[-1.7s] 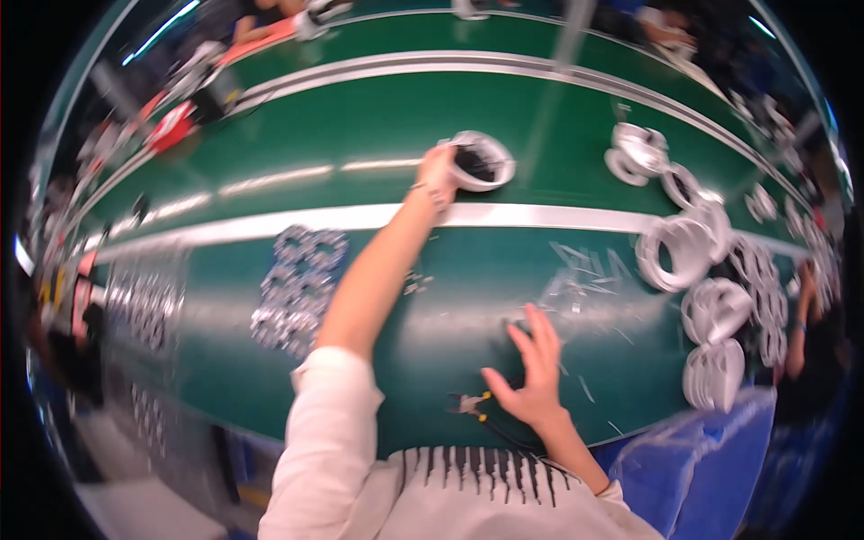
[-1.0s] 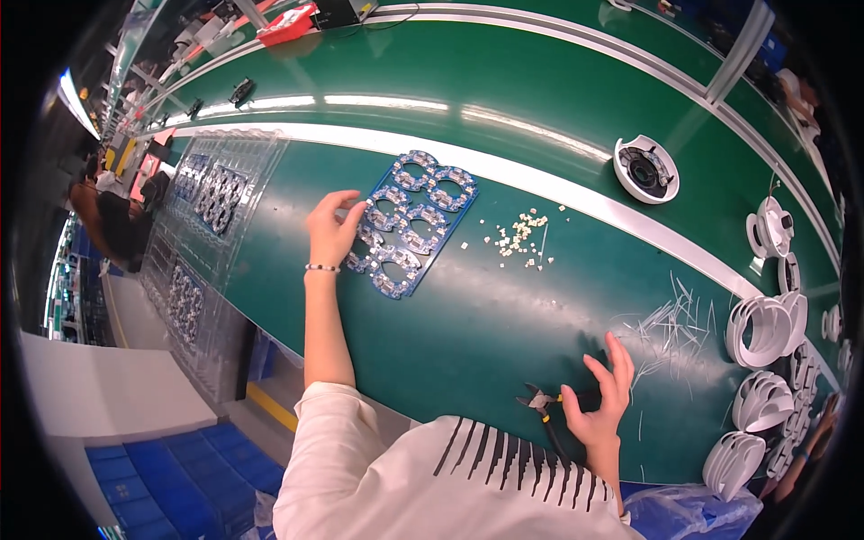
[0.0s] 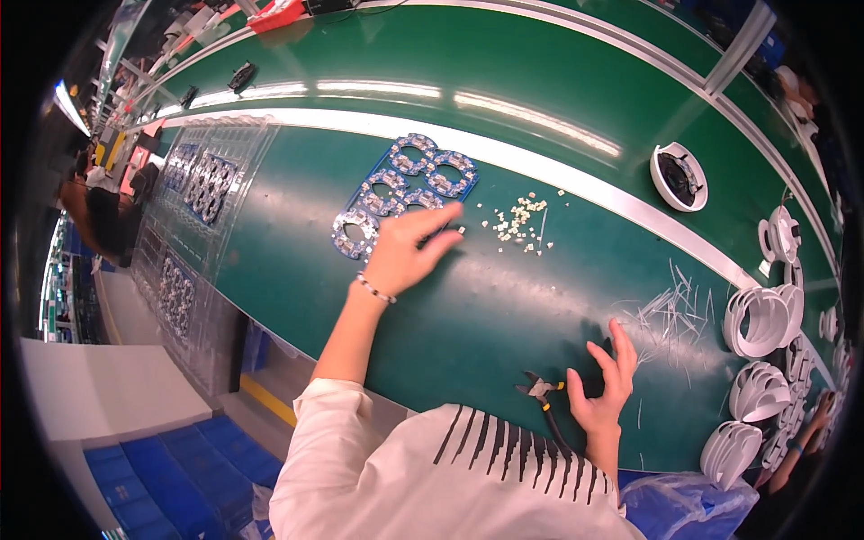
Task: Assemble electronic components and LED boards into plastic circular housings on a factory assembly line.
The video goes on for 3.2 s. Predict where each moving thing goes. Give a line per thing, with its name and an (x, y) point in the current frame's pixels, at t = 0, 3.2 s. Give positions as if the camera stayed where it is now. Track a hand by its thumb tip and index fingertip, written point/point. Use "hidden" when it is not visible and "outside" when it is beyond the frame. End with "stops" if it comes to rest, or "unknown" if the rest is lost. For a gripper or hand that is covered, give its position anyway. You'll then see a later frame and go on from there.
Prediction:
blue LED circuit board panel: (405, 193) (403, 211)
left hand: (451, 232)/(452, 209) (359, 245)/(353, 245)

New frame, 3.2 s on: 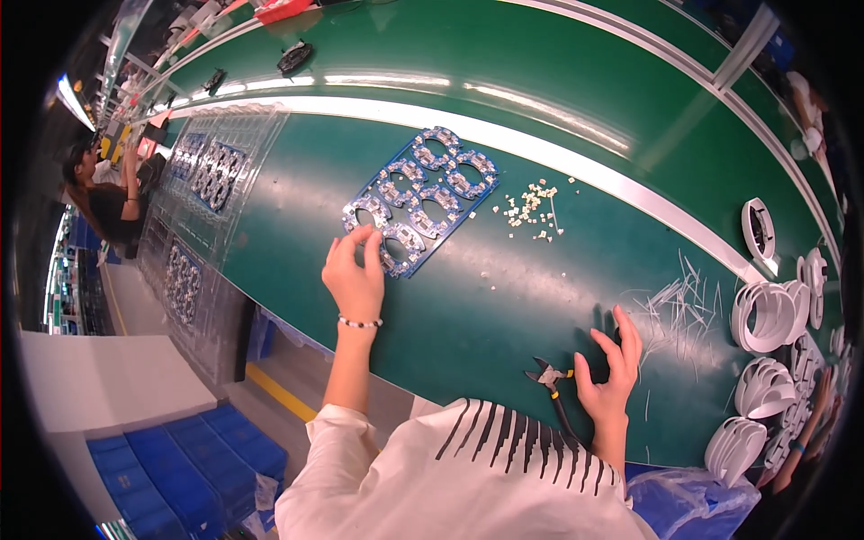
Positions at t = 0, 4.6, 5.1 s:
left hand: (376, 234)/(370, 234) (383, 252)/(378, 251) (361, 245)/(362, 242)

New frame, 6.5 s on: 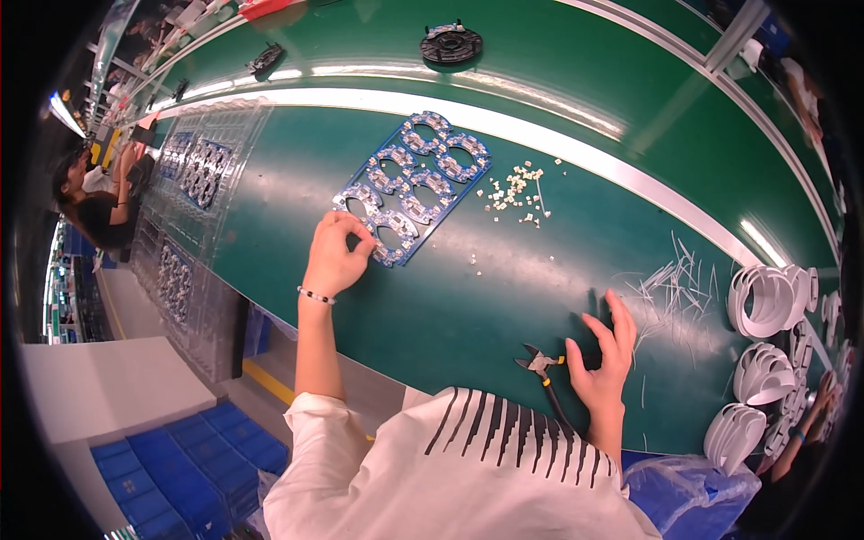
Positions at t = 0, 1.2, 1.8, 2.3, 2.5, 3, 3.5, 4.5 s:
left hand: (369, 241)/(364, 238) (335, 201)/(331, 197) (368, 194)/(366, 176) (350, 196)/(346, 196) (353, 196)/(346, 196) (349, 201)/(346, 199) (350, 197)/(347, 195) (354, 225)/(351, 227)
right hand: (576, 342)/(589, 318) (572, 342)/(586, 319) (591, 356)/(605, 334) stops

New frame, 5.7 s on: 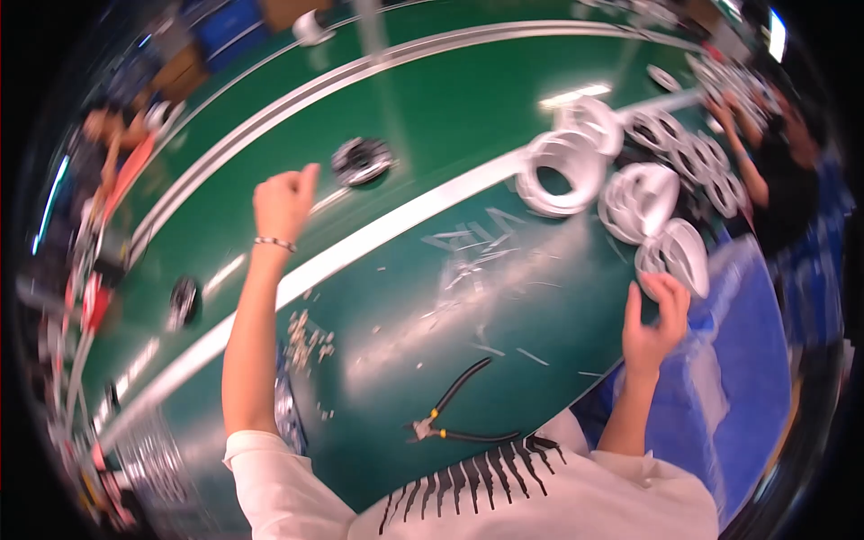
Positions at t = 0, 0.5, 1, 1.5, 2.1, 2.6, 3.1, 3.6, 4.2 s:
black disc with LED board: (362, 161) (340, 165) (306, 377) (340, 346) (331, 333) (367, 355) (362, 360) (331, 394) (392, 222)
white plastic ring housing: (672, 252) (682, 251) (524, 349) (457, 381) (427, 340) (335, 405) (281, 437) (277, 471) (407, 224)
left hand: (311, 173)/(299, 196) (343, 155)/(331, 128) (259, 355)/(289, 342) (282, 375)/(296, 339) (336, 386)/(286, 317) (294, 351)/(368, 311) (325, 332)/(356, 296) (347, 347)/(355, 278) (336, 201)/(364, 193)
right hand: (629, 292)/(639, 278) (664, 263)/(677, 259) (498, 372)/(517, 371) (511, 403)/(462, 333) (475, 372)/(460, 256) (389, 404)/(415, 272) (389, 405)/(379, 286) (386, 391)/(388, 267) (482, 294)/(504, 228)

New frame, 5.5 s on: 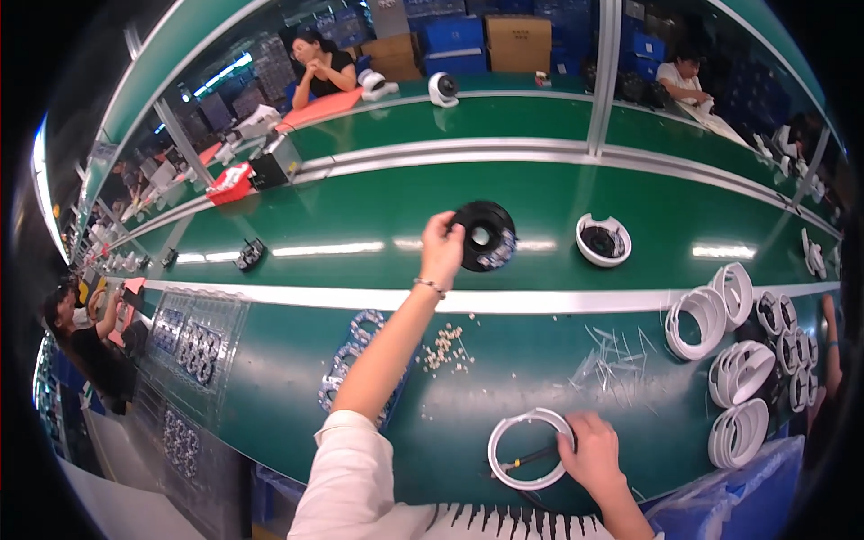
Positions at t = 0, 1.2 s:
black disc with LED board: (482, 236) (499, 371)
white plastic ring housing: (531, 450) (512, 373)
left hand: (458, 225)/(455, 214) (455, 310)/(526, 320)
right hand: (558, 443)/(567, 419) (508, 415)/(567, 301)

